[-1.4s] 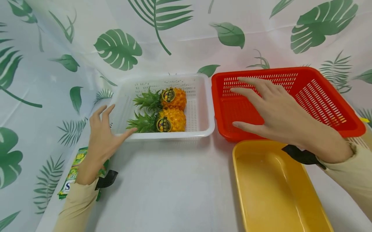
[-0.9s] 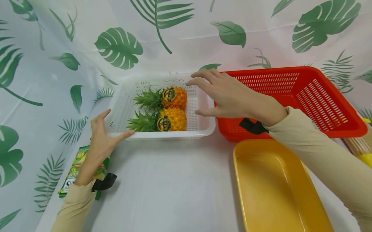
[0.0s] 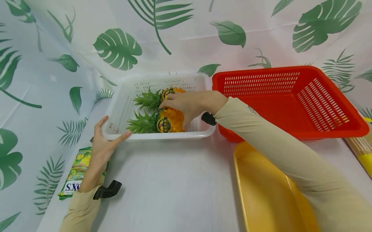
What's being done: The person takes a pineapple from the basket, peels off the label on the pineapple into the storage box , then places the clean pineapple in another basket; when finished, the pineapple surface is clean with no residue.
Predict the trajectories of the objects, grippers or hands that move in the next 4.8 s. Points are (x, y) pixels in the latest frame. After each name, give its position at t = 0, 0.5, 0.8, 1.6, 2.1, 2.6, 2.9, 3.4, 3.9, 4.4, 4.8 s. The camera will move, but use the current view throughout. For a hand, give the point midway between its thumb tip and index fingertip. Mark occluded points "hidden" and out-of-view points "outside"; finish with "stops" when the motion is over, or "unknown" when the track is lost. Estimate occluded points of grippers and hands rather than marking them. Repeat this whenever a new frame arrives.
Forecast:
yellow pineapple: (163, 122) (162, 123) (162, 123) (164, 123) (170, 118) (172, 113) (173, 138) (183, 166) (187, 171) stops
round black and gold label: (164, 125) (164, 125) (164, 126) (169, 125) (176, 117) (184, 115) (187, 140) (195, 168) (197, 172) stops
left hand: (124, 123) (123, 123) (123, 124) (124, 124) (123, 124) (124, 124) (121, 126) (123, 124) (122, 124) (123, 124) (138, 132)
right hand: (177, 120) (172, 122) (172, 122) (175, 124) (182, 118) (188, 115) (189, 136) (198, 163) (202, 167) stops

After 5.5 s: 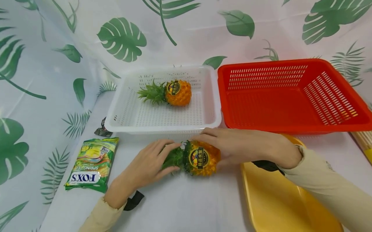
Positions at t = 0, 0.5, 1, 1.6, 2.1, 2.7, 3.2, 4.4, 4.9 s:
round black and gold label: (199, 158) (197, 144) (196, 143) (195, 146) (196, 151) (196, 150) (203, 151) (270, 160) (264, 172)
left hand: (187, 155) (186, 148) (187, 147) (189, 150) (188, 151) stops
right hand: (208, 152) (213, 146) (214, 144) (198, 145) (195, 149) (199, 149) (209, 149) (274, 160) (266, 169)

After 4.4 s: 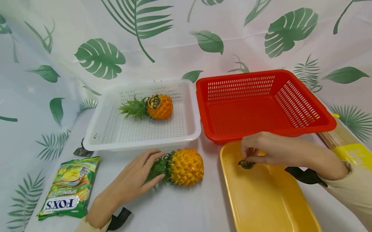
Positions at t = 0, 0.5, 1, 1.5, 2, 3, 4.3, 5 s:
yellow pineapple: (177, 168) (177, 168) (177, 168) (177, 167) (177, 168) (177, 167) (175, 172) (176, 175)
round black and gold label: (246, 164) (242, 175) (238, 178) stops
left hand: (171, 163) (172, 164) (171, 164) (171, 164) (172, 163) (171, 164) (171, 170) (172, 173)
right hand: (250, 163) (245, 173) (241, 175) (238, 175) (236, 174) (235, 173) (189, 170) (190, 174)

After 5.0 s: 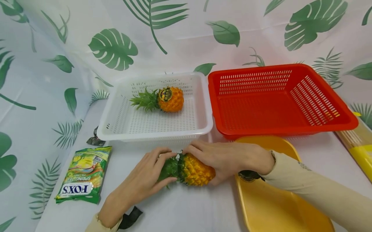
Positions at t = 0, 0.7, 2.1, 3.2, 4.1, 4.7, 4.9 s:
yellow pineapple: (187, 169) (229, 155) (286, 105) (282, 113) (284, 114) (289, 113) (289, 113)
left hand: (183, 166) (177, 151) (236, 126) (238, 121) (238, 122) (238, 122) (235, 124)
right hand: (201, 168) (244, 157) (301, 107) (296, 115) (299, 115) (294, 103) (286, 106)

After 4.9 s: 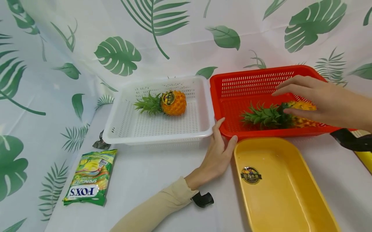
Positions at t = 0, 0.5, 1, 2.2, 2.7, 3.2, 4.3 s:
left hand: (237, 126) (223, 151) (153, 132) (123, 124) stops
right hand: (287, 108) (258, 121) (230, 125) (170, 86) (173, 90) (177, 98) (175, 104)

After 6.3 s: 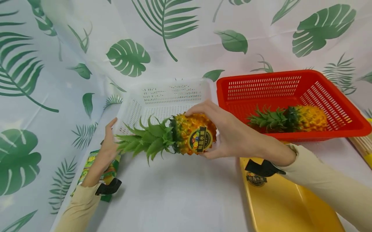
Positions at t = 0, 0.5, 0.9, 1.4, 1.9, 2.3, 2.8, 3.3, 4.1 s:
orange pineapple: (180, 135) (199, 168) stops
left hand: (130, 126) (131, 125) (131, 125) (131, 125) (134, 128) (195, 166) (200, 166) stops
right hand: (198, 134) (214, 167) (213, 169) (212, 167) (213, 168) (213, 167) (213, 167) (214, 167) (208, 164)

